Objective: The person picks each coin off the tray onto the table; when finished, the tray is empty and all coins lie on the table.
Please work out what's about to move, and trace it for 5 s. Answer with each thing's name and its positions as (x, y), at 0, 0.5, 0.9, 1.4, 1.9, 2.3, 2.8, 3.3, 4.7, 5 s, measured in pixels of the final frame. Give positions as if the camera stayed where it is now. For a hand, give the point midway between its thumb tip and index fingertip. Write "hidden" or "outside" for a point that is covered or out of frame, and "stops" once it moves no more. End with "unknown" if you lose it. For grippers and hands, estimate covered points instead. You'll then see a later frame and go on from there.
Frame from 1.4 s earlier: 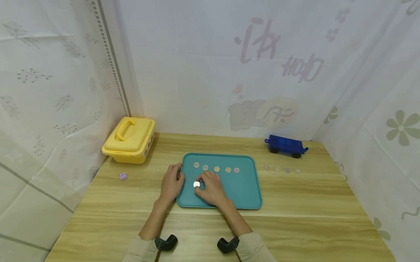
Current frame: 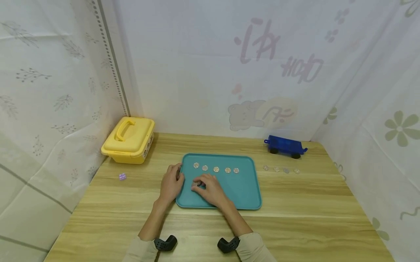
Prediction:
small silver coin: (194, 185) (218, 173) (268, 170) (306, 177) (306, 173) stops
right hand: (187, 186) (213, 176) (264, 171) (304, 176) (305, 172) (304, 173) (308, 171) (309, 173) (238, 166) (231, 168)

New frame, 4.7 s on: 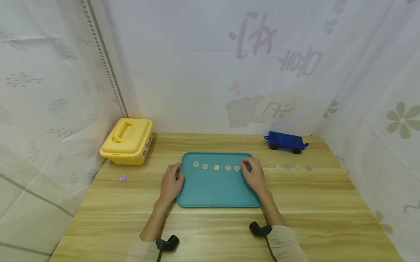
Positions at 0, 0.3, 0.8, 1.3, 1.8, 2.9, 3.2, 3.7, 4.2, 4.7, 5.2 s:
small silver coin: (237, 168) (237, 168) (237, 168) (236, 169) (235, 170) (233, 168) (233, 167) (251, 163) (265, 172) stops
right hand: (238, 163) (232, 166) (231, 168) (230, 170) (230, 172) (227, 170) (228, 168) (247, 164) (260, 173) stops

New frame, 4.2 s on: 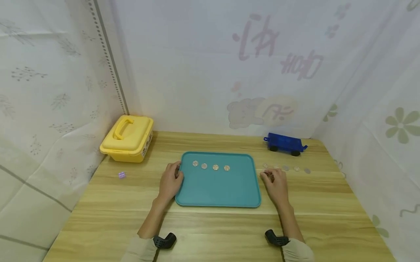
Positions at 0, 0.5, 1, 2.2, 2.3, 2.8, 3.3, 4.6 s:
right hand: (259, 174) (259, 176) (260, 176) (230, 164) (224, 165) (221, 169) stops

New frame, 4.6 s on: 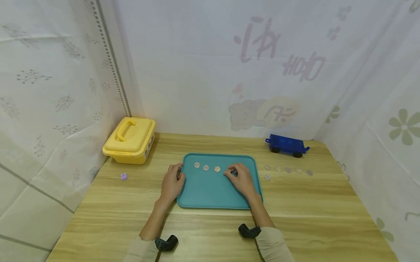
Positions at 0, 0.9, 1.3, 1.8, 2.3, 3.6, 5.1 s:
small silver coin: (227, 171) (264, 172) (277, 176) stops
right hand: (222, 172) (261, 172) (274, 176) (273, 176) (274, 176) (230, 168) (210, 169)

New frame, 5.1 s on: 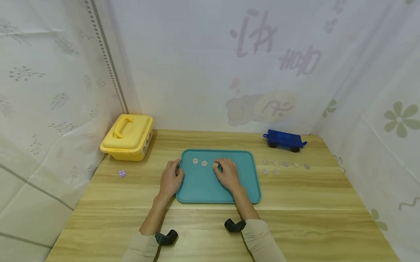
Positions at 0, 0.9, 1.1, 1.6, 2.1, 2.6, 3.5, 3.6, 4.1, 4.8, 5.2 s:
small pale gold coin: (215, 165) (213, 166) (213, 167) (223, 163) (262, 168) (286, 171) stops
right hand: (209, 165) (207, 168) (208, 168) (218, 164) (256, 168) (283, 172) (284, 173) (285, 173) (289, 172) (247, 164) (204, 161)

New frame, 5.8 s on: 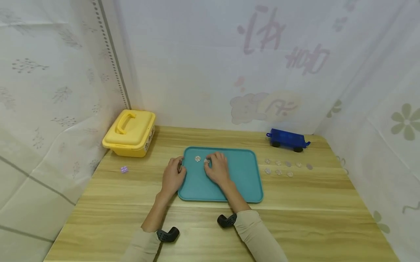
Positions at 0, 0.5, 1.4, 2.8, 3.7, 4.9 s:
small silver coin: (206, 161) (207, 162) (206, 162) hidden (297, 173) hidden

